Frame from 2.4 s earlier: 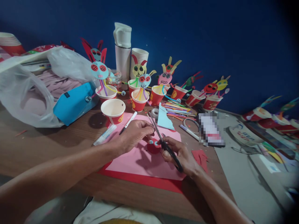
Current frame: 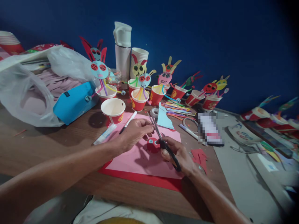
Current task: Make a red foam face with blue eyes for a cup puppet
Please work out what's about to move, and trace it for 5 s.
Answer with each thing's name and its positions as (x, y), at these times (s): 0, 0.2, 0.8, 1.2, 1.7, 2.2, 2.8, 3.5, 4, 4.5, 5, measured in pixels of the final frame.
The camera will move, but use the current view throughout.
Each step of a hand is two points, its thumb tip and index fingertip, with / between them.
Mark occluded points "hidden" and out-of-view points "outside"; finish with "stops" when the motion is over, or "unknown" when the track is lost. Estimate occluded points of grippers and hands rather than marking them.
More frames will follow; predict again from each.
black-handled scissors: (163, 143) (163, 143) (163, 143) (164, 144) (165, 144) (164, 144) (166, 143) (171, 139) (177, 136) (179, 134) (194, 141)
tiny pink foam piece: (154, 128) (154, 128) (155, 128) (154, 129) (154, 130) (153, 130) (152, 132) (159, 140) (163, 146) (163, 143) (157, 138)
left hand: (155, 128)/(155, 130) (155, 128)/(155, 130) (155, 129)/(155, 130) (154, 130)/(155, 131) (153, 132)/(155, 132) (153, 133)/(154, 133) (154, 134)/(154, 135) (156, 153)/(161, 155) (159, 149)/(162, 150) (163, 144)/(161, 146) (159, 139)/(156, 140)
right hand: (160, 152)/(157, 143) (160, 151)/(157, 143) (159, 154)/(158, 143) (159, 154)/(159, 145) (163, 157)/(160, 147) (162, 156)/(160, 147) (164, 153)/(163, 145) (161, 152)/(163, 137) (165, 147)/(167, 134) (166, 144)/(168, 131) (196, 149)/(194, 138)

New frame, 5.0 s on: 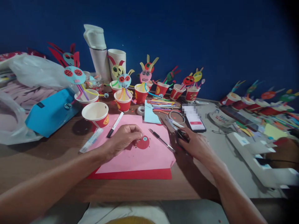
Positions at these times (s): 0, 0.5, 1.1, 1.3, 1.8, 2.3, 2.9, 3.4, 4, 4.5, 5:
black-handled scissors: (178, 131) (182, 134) (180, 136) (180, 138) stops
tiny pink foam piece: (143, 134) (141, 129) (140, 126) (142, 128) (143, 130) hidden hidden hidden hidden hidden hidden
left hand: (144, 135)/(142, 136) (142, 129)/(139, 131) (141, 126)/(138, 129) (142, 128)/(140, 129) (144, 130)/(142, 133) (136, 135)/(139, 138) (137, 159)/(141, 161) (136, 160)/(141, 161) (135, 159)/(141, 163) (135, 160)/(140, 162) (136, 162)/(141, 162)
right hand: (181, 139)/(179, 129) (185, 141)/(183, 132) (178, 136)/(175, 132) (151, 132)/(148, 132) (145, 130)/(145, 133) (150, 143)/(149, 145) (154, 158)/(149, 159) (177, 140)/(174, 140) (190, 133)/(187, 132) (176, 125)/(172, 124) (131, 125)/(129, 126)

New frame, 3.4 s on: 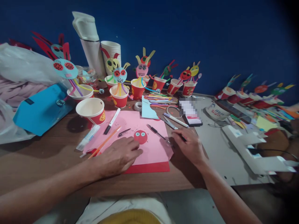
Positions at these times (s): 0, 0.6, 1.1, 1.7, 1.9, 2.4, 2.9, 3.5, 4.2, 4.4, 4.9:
white and blue glue tube: (89, 137) (89, 137) (89, 137) (89, 137) (89, 137) (85, 142) (91, 129) (137, 129) (133, 134) (151, 127) (165, 129)
clear glue cap: (80, 147) (80, 147) (80, 147) (80, 147) (80, 147) (79, 148) (76, 134) (132, 121) (123, 130) (105, 117) (131, 153)
left hand: (135, 155)/(140, 156) (133, 155)/(139, 157) (133, 155)/(139, 157) (135, 156)/(140, 157) (134, 157)/(135, 159) (135, 159)/(133, 160) (132, 155)/(132, 158) (133, 134)/(133, 129) (131, 132)/(133, 129) (116, 118)/(121, 118) (135, 157)/(139, 154)
right hand: (175, 134)/(172, 135) (187, 127)/(184, 126) (174, 119)/(170, 119) (128, 120)/(126, 122) (112, 126)/(109, 126) (96, 133)/(88, 132) (101, 131)/(98, 126) (141, 129)/(137, 132) (139, 137)/(138, 145) (152, 128)/(148, 131) (167, 124)/(164, 126)

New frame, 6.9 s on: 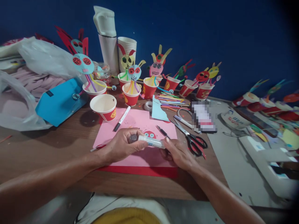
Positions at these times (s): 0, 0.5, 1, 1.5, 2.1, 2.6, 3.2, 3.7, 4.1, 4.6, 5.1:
white and blue glue tube: (152, 142) (152, 142) (156, 141) (169, 146) (162, 153) (157, 154) (162, 150) (157, 153) (160, 151) (172, 141) (169, 142)
clear glue cap: (133, 138) (134, 139) (135, 139) hidden hidden hidden hidden hidden hidden hidden (139, 147)
left hand: (149, 143)/(145, 144) (150, 144)/(145, 145) (150, 143)/(147, 143) (142, 160)/(146, 165) (136, 169)/(141, 167) (137, 170)/(141, 169) (136, 170)/(141, 168) (137, 170)/(141, 171) (136, 169)/(141, 170) (140, 164)/(145, 166) (151, 151)/(153, 142)
right hand: (163, 137)/(165, 157) (164, 136)/(165, 157) (157, 149)/(156, 135) (168, 148)/(168, 145) (158, 155)/(157, 151) (154, 155)/(153, 152) (159, 152)/(159, 150) (154, 154)/(153, 152) (157, 153)/(157, 151) (170, 141)/(169, 140) (169, 139)/(167, 140)

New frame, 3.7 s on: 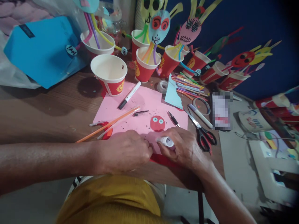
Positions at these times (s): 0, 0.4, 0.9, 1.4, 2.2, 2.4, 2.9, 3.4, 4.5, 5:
white and blue glue tube: (165, 142) (169, 140) (190, 133) (188, 134) (182, 131) (183, 131) (186, 128) (183, 127) (178, 135) (179, 134)
clear glue cap: hidden hidden hidden (148, 132) (146, 129) (147, 129) (145, 114) (150, 111) (167, 128) (167, 127)
left hand: (140, 154)/(143, 155) (139, 154)/(144, 155) (145, 150)/(150, 152) (162, 140)/(166, 130) (159, 135)/(159, 134) (160, 136)/(161, 134) (161, 119)/(156, 120) (157, 99)/(159, 99) (175, 88)/(175, 90) (174, 89)/(175, 91)
right hand: (161, 142)/(161, 140) (166, 141)/(166, 140) (187, 133)/(186, 131) (189, 130)/(185, 131) (188, 126)/(180, 129) (188, 127)/(180, 129) (191, 127)/(184, 125) (191, 134)/(183, 123) (183, 138)/(174, 144) (187, 139)/(174, 148)

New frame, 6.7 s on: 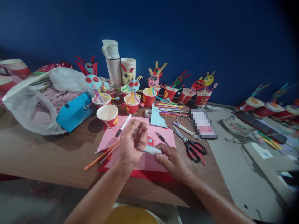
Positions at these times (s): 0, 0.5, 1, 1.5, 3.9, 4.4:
white and blue glue tube: (151, 150) (155, 141) (156, 142) (160, 144) hidden hidden
clear glue cap: (141, 147) (146, 136) (148, 137) (153, 140) hidden hidden
left hand: (140, 122)/(138, 126) (143, 124)/(142, 125) (149, 127)/(148, 129) (156, 132)/(154, 134) unknown
right hand: (154, 154)/(154, 158) (159, 147)/(158, 148) (159, 147)/(158, 147) (161, 149)/(158, 142) (152, 145)/(152, 149) (153, 144)/(154, 148)

